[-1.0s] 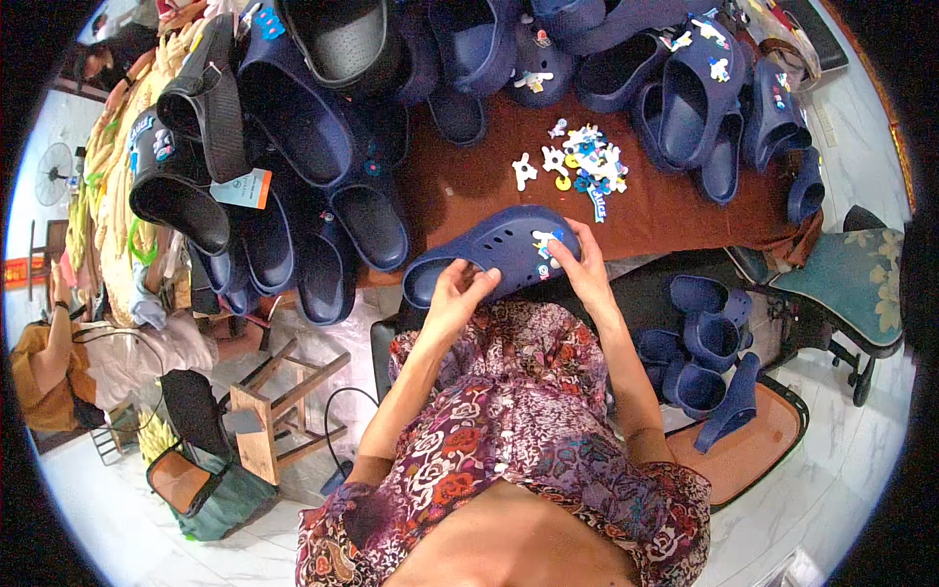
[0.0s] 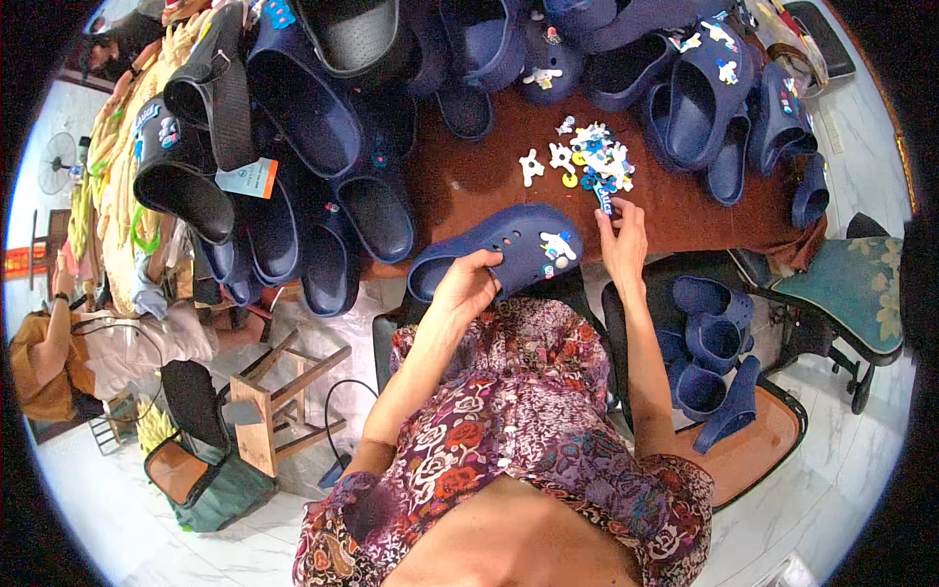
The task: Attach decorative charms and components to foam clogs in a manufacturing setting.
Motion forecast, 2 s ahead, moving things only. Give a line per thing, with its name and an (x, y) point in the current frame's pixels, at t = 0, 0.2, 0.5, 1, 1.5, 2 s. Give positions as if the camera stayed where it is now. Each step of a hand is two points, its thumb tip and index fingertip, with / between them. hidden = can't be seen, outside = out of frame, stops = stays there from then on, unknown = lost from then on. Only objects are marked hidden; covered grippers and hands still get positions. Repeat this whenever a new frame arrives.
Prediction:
blue and white lettered charm: (605, 203) (603, 202) (589, 209) (526, 253) stops
left hand: (497, 252)/(507, 237) (501, 255)/(508, 240) (497, 253)/(506, 241) (508, 251)/(509, 243) (516, 258)/(512, 246) (514, 260)/(509, 250)
right hand: (602, 212)/(614, 202) (601, 211)/(614, 204) (587, 221)/(595, 210) (532, 261)/(530, 246) stops

